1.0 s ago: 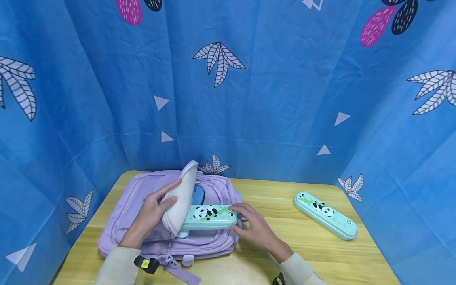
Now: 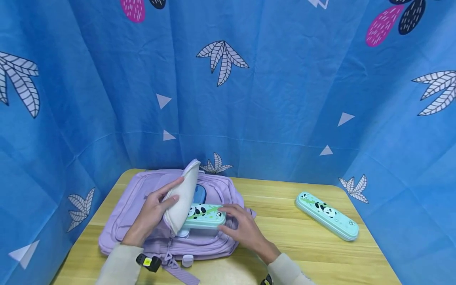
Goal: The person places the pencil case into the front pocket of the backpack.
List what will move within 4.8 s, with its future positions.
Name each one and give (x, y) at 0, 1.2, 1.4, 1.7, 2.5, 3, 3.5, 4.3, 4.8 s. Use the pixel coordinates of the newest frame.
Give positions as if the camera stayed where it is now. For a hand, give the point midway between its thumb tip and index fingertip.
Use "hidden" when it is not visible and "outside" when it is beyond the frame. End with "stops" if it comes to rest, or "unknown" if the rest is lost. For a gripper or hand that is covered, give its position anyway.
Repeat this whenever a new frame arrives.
right hand: (220, 218) (202, 216) (201, 215) (200, 215) (209, 214) (248, 209) (273, 209) (317, 207) (334, 211)

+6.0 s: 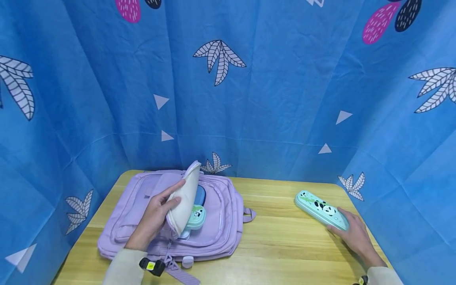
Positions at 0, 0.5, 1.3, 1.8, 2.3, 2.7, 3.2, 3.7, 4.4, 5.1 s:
mint green panda pencil case: (323, 211) (323, 210) (296, 204) (273, 201) (252, 201) (240, 202) (232, 201) (226, 197) (218, 196) (212, 194)
right hand: (333, 214) (332, 213) (307, 207) (283, 203) (264, 201) (253, 202) (245, 200) (240, 196) (229, 194) (219, 193)

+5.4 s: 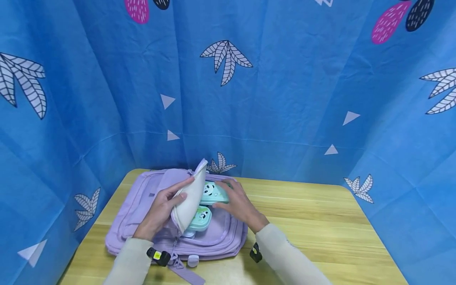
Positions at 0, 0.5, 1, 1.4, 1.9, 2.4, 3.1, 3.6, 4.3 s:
left hand: (192, 185) (190, 185) (191, 185) (191, 185) (192, 185) (193, 186) (193, 186) (194, 185) (209, 185)
right hand: (216, 192) (218, 192) (232, 193) (233, 194) (229, 193) (218, 191) (211, 190) (212, 190) (247, 185)

